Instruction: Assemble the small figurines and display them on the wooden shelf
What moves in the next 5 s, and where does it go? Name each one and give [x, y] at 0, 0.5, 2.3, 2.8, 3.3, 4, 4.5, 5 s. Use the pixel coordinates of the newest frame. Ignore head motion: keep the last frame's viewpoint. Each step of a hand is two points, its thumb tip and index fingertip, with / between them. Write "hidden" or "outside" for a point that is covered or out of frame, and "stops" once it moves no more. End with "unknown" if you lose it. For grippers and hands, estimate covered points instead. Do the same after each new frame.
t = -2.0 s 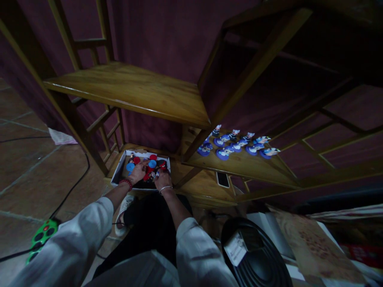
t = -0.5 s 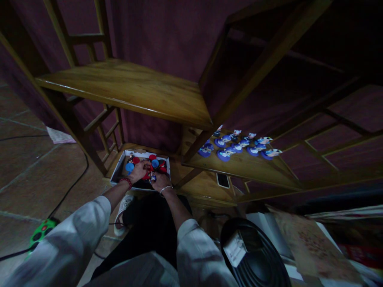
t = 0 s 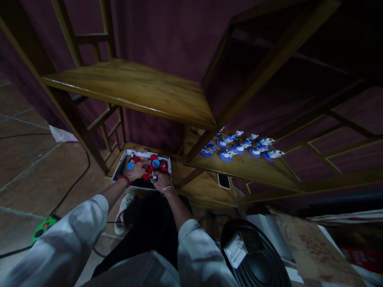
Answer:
small blue and white figurine: [154, 176] [154, 176] [156, 173] [159, 170] [162, 173] stops
left hand: [146, 168]/[151, 165] [134, 167]/[139, 164] [136, 172]/[141, 171] [135, 170]/[136, 172] [137, 183]/[134, 187] [146, 180]/[148, 178] [149, 167]/[151, 162] [152, 166]/[157, 163]
right hand: [154, 179]/[154, 176] [155, 178]/[154, 173] [158, 176]/[157, 167] [161, 173]/[160, 166] [162, 175]/[162, 171] stops

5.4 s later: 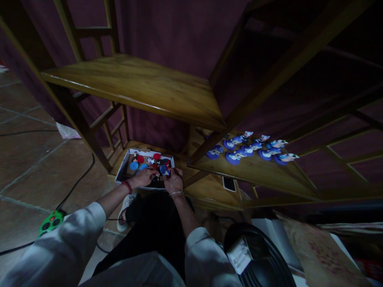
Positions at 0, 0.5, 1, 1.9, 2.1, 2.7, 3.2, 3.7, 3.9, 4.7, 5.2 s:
small figurine with light blue base: [143, 167] [143, 167] [142, 175] stops
left hand: [152, 177]/[159, 175] [150, 184]/[156, 185] [141, 175]/[146, 174] [136, 172]/[139, 169] [136, 171]/[139, 169] [136, 168]/[140, 163] [140, 162]/[141, 159] [140, 162]/[142, 158] [142, 161]/[144, 158] [145, 169]/[147, 164] [143, 169]/[147, 165]

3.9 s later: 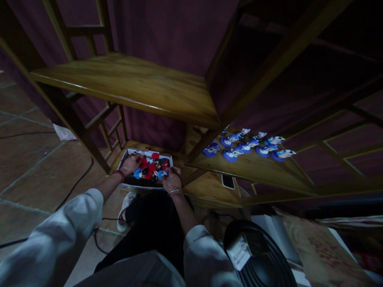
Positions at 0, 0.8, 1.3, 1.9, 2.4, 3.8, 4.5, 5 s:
small figurine with light blue base: [138, 173] [138, 173] [138, 173] hidden hidden [133, 168] stops
left hand: [140, 161]/[142, 158] [144, 169]/[146, 164] [142, 169]/[146, 165] [140, 176]/[142, 176] [137, 179]/[144, 174] [138, 177]/[139, 178] stops
right hand: [165, 176]/[164, 170] [163, 178]/[162, 174] [162, 180]/[161, 175] [162, 181]/[159, 177] [161, 181]/[159, 178] [166, 171]/[162, 167] [164, 163]/[161, 160] [160, 174]/[155, 172]

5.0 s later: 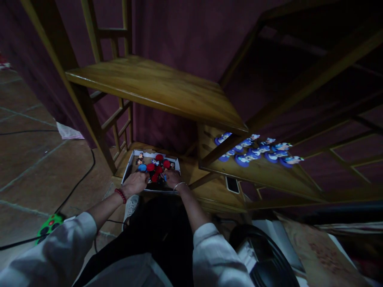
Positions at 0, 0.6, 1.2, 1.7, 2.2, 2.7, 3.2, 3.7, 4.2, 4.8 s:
left hand: [147, 178]/[147, 181] [146, 179]/[146, 181] [147, 179]/[146, 181] [146, 181]/[147, 181] [147, 180]/[147, 181] [147, 181]/[147, 182] [147, 180]/[147, 183] [146, 182]/[147, 182] [145, 182]/[144, 183] [144, 187]/[146, 187]
right hand: [167, 177]/[162, 175] [170, 172]/[167, 168] [167, 177]/[161, 171] unknown

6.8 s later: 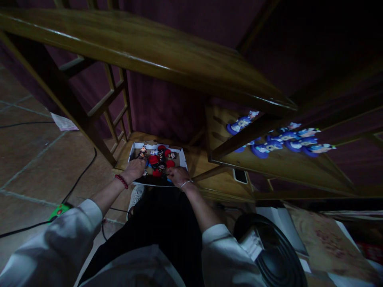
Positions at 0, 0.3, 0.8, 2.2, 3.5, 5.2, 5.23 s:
left hand: [144, 167]/[145, 163] [146, 163]/[151, 157] [152, 162]/[156, 159] [143, 160]/[144, 161] [169, 159]/[168, 153] [159, 162]/[163, 161] [157, 162]/[161, 162]

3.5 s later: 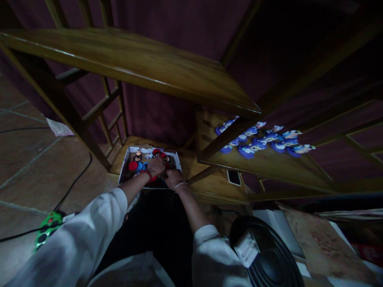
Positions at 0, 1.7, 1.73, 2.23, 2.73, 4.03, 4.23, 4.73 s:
left hand: [163, 162]/[162, 157] [153, 165]/[157, 165] [152, 165]/[156, 165] [139, 164]/[144, 162] [138, 163]/[143, 160] [156, 177]/[159, 176] stops
right hand: [164, 178]/[164, 177] [164, 177]/[162, 175] [164, 176]/[162, 174] [167, 173]/[163, 171] [169, 172]/[164, 169] [170, 174]/[166, 171] [171, 174]/[167, 171] [168, 177]/[166, 174]

